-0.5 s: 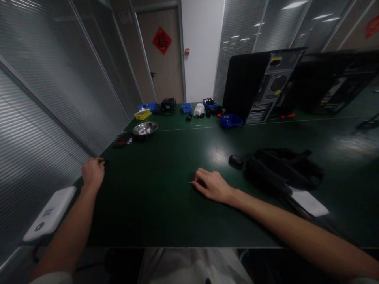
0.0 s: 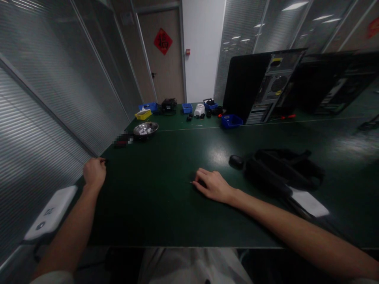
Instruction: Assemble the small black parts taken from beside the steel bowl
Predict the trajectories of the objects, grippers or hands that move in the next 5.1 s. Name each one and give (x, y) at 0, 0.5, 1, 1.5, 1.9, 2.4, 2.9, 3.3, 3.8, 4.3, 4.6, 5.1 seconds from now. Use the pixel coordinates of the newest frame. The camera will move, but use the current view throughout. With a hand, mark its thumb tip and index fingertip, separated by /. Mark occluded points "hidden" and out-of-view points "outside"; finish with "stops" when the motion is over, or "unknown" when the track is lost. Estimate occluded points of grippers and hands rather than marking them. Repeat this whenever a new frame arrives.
small black oblong part: (106, 161) (106, 162) (187, 182) stops
left hand: (105, 162)/(104, 161) (106, 161)/(106, 161) (187, 183)/(188, 183) (189, 186)/(191, 178) (190, 185)/(191, 182) (190, 185)/(191, 183) (189, 185)/(191, 183) (189, 185)/(191, 182) (189, 185)/(191, 182) (190, 185)/(193, 178) stops

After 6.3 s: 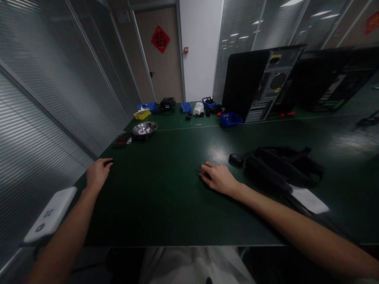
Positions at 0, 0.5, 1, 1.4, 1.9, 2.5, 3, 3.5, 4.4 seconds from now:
small black oblong part: (108, 163) (107, 164) (107, 164) (109, 163) (109, 163) (109, 162) (106, 164) (104, 164) (168, 175)
left hand: (113, 163)/(113, 160) (109, 163)/(109, 161) (109, 163)/(110, 161) (107, 162)/(109, 161) (105, 163)/(109, 161) (107, 163)/(108, 163) (110, 162)/(111, 161) (110, 161)/(109, 162) (171, 177)/(173, 176)

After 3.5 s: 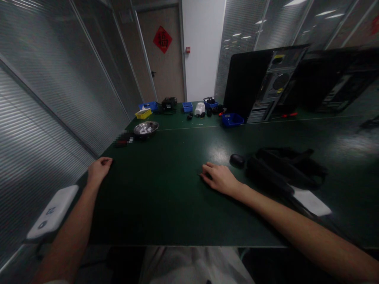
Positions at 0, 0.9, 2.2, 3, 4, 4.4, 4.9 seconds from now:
small black oblong part: (106, 163) (169, 175) (185, 184) (187, 183) (185, 182) stops
small black part with metal pin: (201, 174) (200, 176) (198, 183) (195, 182) stops
left hand: (111, 160)/(111, 161) (172, 176)/(174, 176) (189, 186)/(191, 183) (190, 184)/(194, 183) (188, 183)/(193, 179) stops
right hand: (203, 176)/(206, 176) (202, 178)/(204, 178) (200, 183)/(201, 183) (196, 183)/(199, 186) (196, 183)/(198, 182) stops

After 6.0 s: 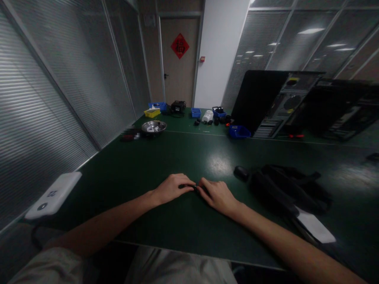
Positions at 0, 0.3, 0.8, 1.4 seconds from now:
left hand: (194, 190)/(198, 187) (192, 186)/(197, 185) (189, 182)/(195, 181) (190, 188)/(196, 185)

